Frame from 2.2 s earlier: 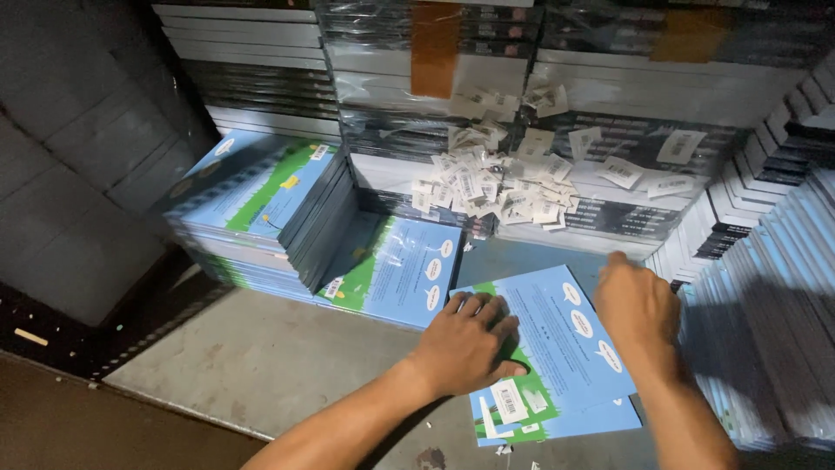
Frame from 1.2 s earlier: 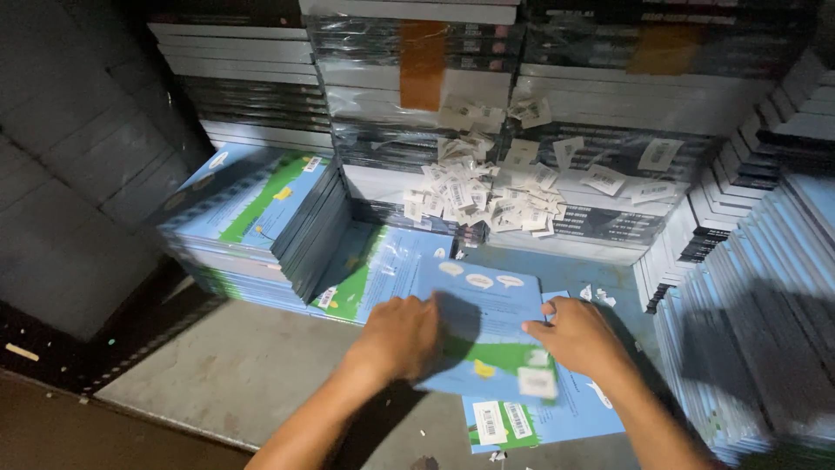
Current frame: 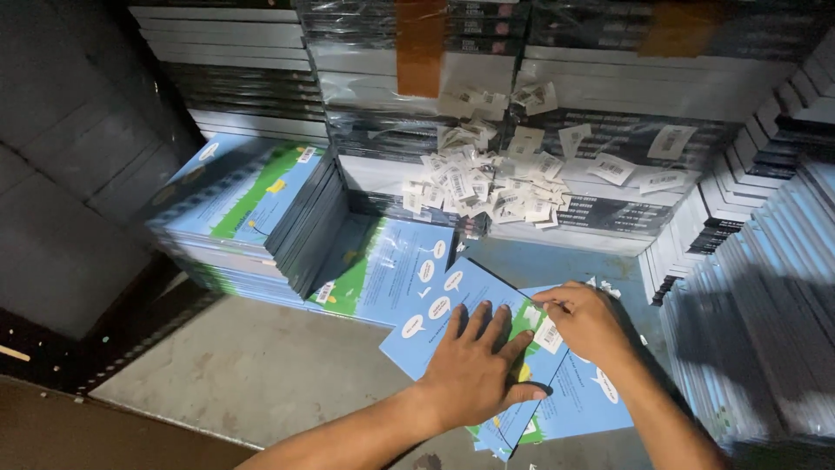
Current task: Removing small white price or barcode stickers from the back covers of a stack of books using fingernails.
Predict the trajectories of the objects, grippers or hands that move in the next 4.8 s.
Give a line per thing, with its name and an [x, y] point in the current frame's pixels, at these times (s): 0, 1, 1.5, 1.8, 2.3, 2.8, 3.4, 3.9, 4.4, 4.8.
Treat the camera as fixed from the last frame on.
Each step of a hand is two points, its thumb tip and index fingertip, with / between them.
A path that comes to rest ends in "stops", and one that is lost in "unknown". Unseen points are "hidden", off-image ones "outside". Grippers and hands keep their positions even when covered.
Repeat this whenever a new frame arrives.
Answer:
left hand: [542, 393]/[527, 331] [542, 392]/[527, 332] [541, 390]/[526, 332] [549, 384]/[517, 322] [542, 400]/[534, 323] [544, 394]/[526, 321] [542, 390]/[524, 321] [541, 389]/[522, 322] [541, 391]/[523, 321] [516, 326]/[504, 305]
right hand: [550, 303]/[532, 302] [552, 309]/[532, 307] [554, 305]/[535, 304] [545, 297]/[526, 295] [537, 293]/[521, 291] [537, 293]/[518, 297] [537, 294]/[536, 312] [532, 303]/[526, 304] [534, 310]/[534, 315] [536, 301]/[528, 295]

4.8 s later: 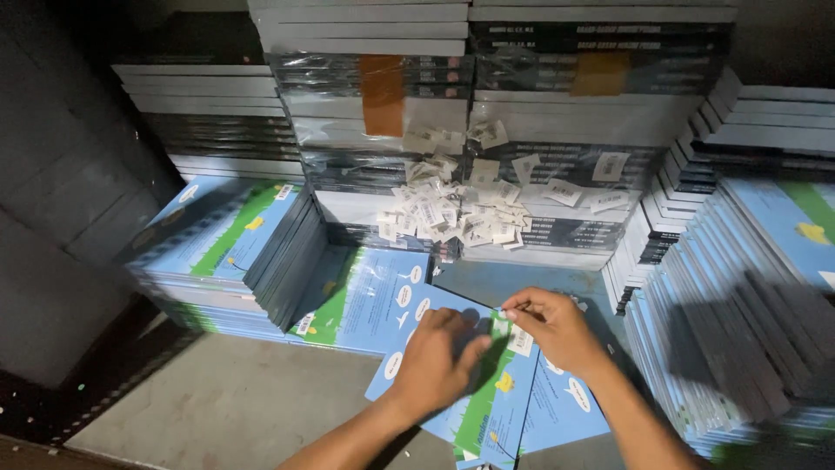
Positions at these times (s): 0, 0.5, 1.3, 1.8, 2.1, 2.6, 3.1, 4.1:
left hand: [488, 339]/[477, 321] [473, 327]/[465, 346] [491, 377]/[489, 346] [494, 349]/[481, 340] [479, 334]/[477, 344] [477, 335]/[470, 350] [476, 337]/[469, 352] [482, 363]/[472, 347]
right hand: [508, 316]/[500, 311] [514, 307]/[503, 301] [498, 321]/[500, 324] [495, 322]/[495, 327] [487, 330]/[484, 334] [523, 315]/[510, 318] stops

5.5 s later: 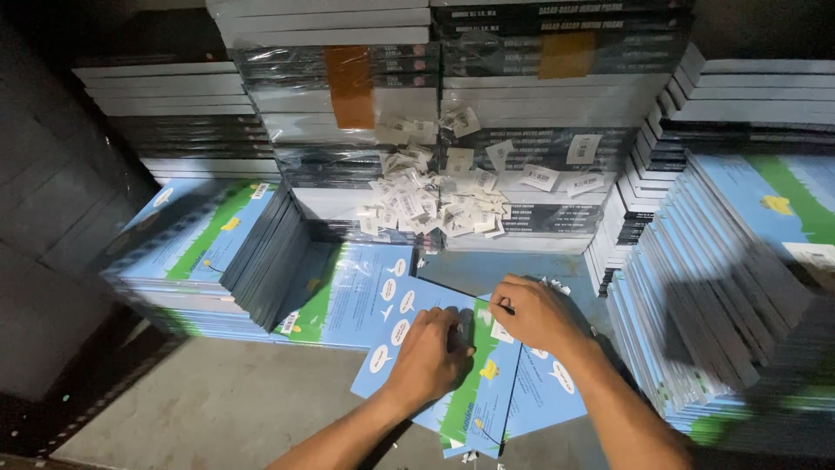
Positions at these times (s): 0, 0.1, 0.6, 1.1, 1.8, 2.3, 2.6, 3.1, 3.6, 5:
left hand: [465, 353]/[458, 334] [465, 353]/[458, 336] [471, 341]/[457, 335] [452, 319]/[443, 337] [461, 341]/[452, 344] [461, 340]/[453, 344] [449, 350]/[453, 344] [453, 350]/[447, 348] [454, 346]/[446, 348] [451, 350]/[454, 344]
right hand: [496, 303]/[502, 313] [499, 304]/[504, 315] [484, 305]/[486, 313] [490, 295]/[483, 297] [502, 306]/[492, 314] [497, 307]/[491, 313] [500, 306]/[493, 316] [501, 306]/[492, 314] [500, 312]/[500, 325] [497, 309]/[492, 319]

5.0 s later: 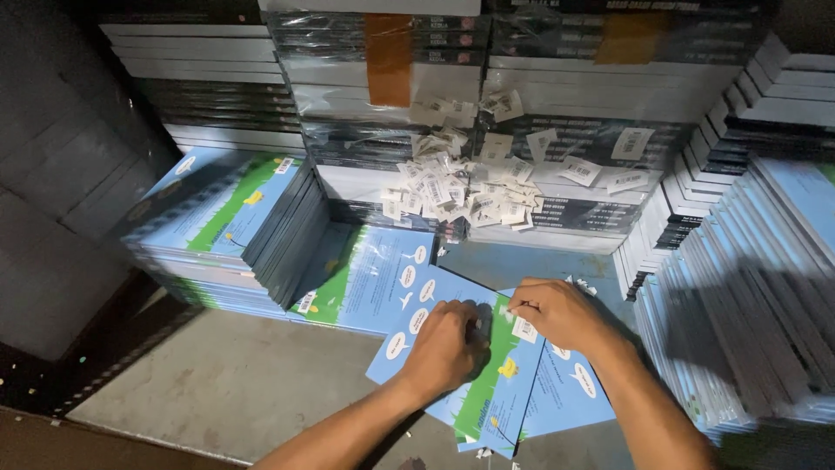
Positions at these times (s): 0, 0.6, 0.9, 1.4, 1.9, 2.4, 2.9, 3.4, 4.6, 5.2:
blue paperback book with green stripe: [455, 356] [455, 356] [456, 357] [455, 357] [455, 357] [456, 358] [457, 358] [458, 358] [482, 408] [533, 373]
left hand: [471, 342]/[473, 337] [473, 340]/[470, 339] [472, 341]/[466, 341] [471, 341]/[465, 339] [470, 339]/[468, 341] [485, 329]/[479, 328] [478, 319]/[480, 330] [483, 322]/[468, 338] [498, 343]/[490, 297] [481, 336]/[481, 320]
right hand: [519, 304]/[513, 314] [517, 303]/[512, 313] [518, 303]/[511, 312] [510, 308]/[514, 313] [514, 314]/[512, 322] [493, 314]/[490, 323] [488, 317]/[486, 318] [482, 320]/[483, 327] [595, 277]/[589, 283] [562, 275]/[548, 274]

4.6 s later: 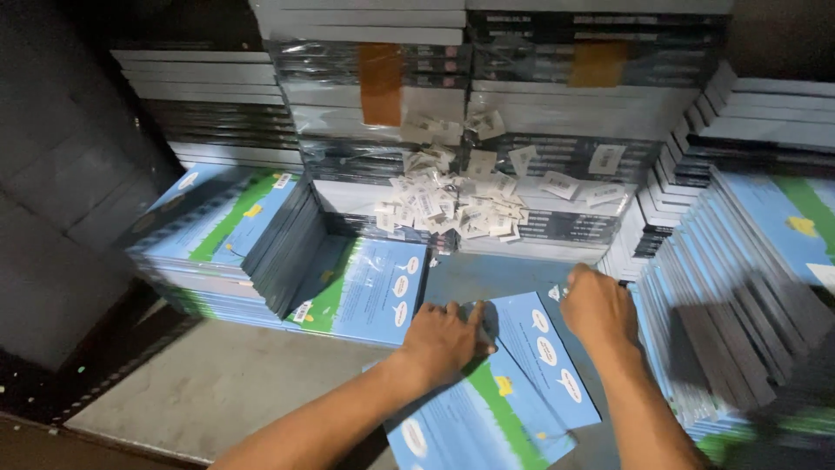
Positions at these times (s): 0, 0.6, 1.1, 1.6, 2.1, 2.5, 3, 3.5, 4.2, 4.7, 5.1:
blue paperback book with green stripe: [472, 411] [522, 377] [522, 377] [533, 368] stops
left hand: [488, 348]/[480, 303] [471, 340]/[471, 325] [455, 393]/[483, 326] [485, 392]/[465, 336] [469, 389]/[454, 351] [467, 387]/[454, 350] [468, 387]/[449, 352] [463, 367]/[453, 327] stops
right hand: [580, 283]/[575, 289] [549, 281]/[536, 281] [527, 280]/[545, 316] [512, 301]/[513, 316] [508, 309]/[491, 302] [495, 316]/[479, 321] [487, 314]/[477, 319] [481, 324]/[481, 326] [484, 316]/[482, 323] [485, 315]/[482, 330] [481, 320]/[473, 321]

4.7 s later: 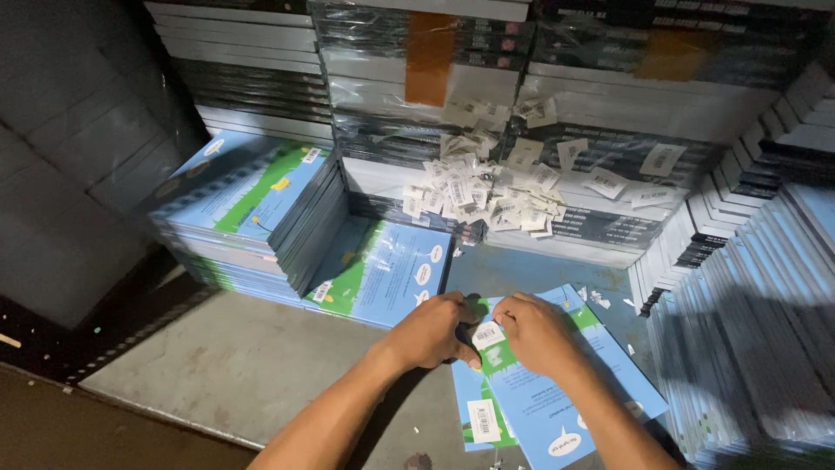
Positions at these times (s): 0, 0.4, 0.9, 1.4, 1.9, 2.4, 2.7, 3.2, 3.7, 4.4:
blue paperback book with green stripe: [561, 375] [563, 375] [560, 374] [560, 374] [561, 373] [559, 373] [551, 370] [543, 312] stops
left hand: [481, 367]/[473, 323] [486, 371]/[476, 324] [482, 371]/[472, 326] [484, 365]/[471, 325] [494, 333]/[493, 322] [486, 329]/[485, 330] [480, 346]/[470, 344] [477, 339]/[474, 329] [472, 329]/[476, 325] [473, 324]/[476, 323]
right hand: [507, 314]/[503, 329] [502, 318]/[493, 319] [497, 319]/[497, 326] [516, 304]/[518, 304] [513, 313]/[520, 316] [512, 310]/[521, 321] [522, 294]/[542, 310] [516, 319]/[506, 298] [495, 329]/[493, 335] [493, 322]/[487, 330]

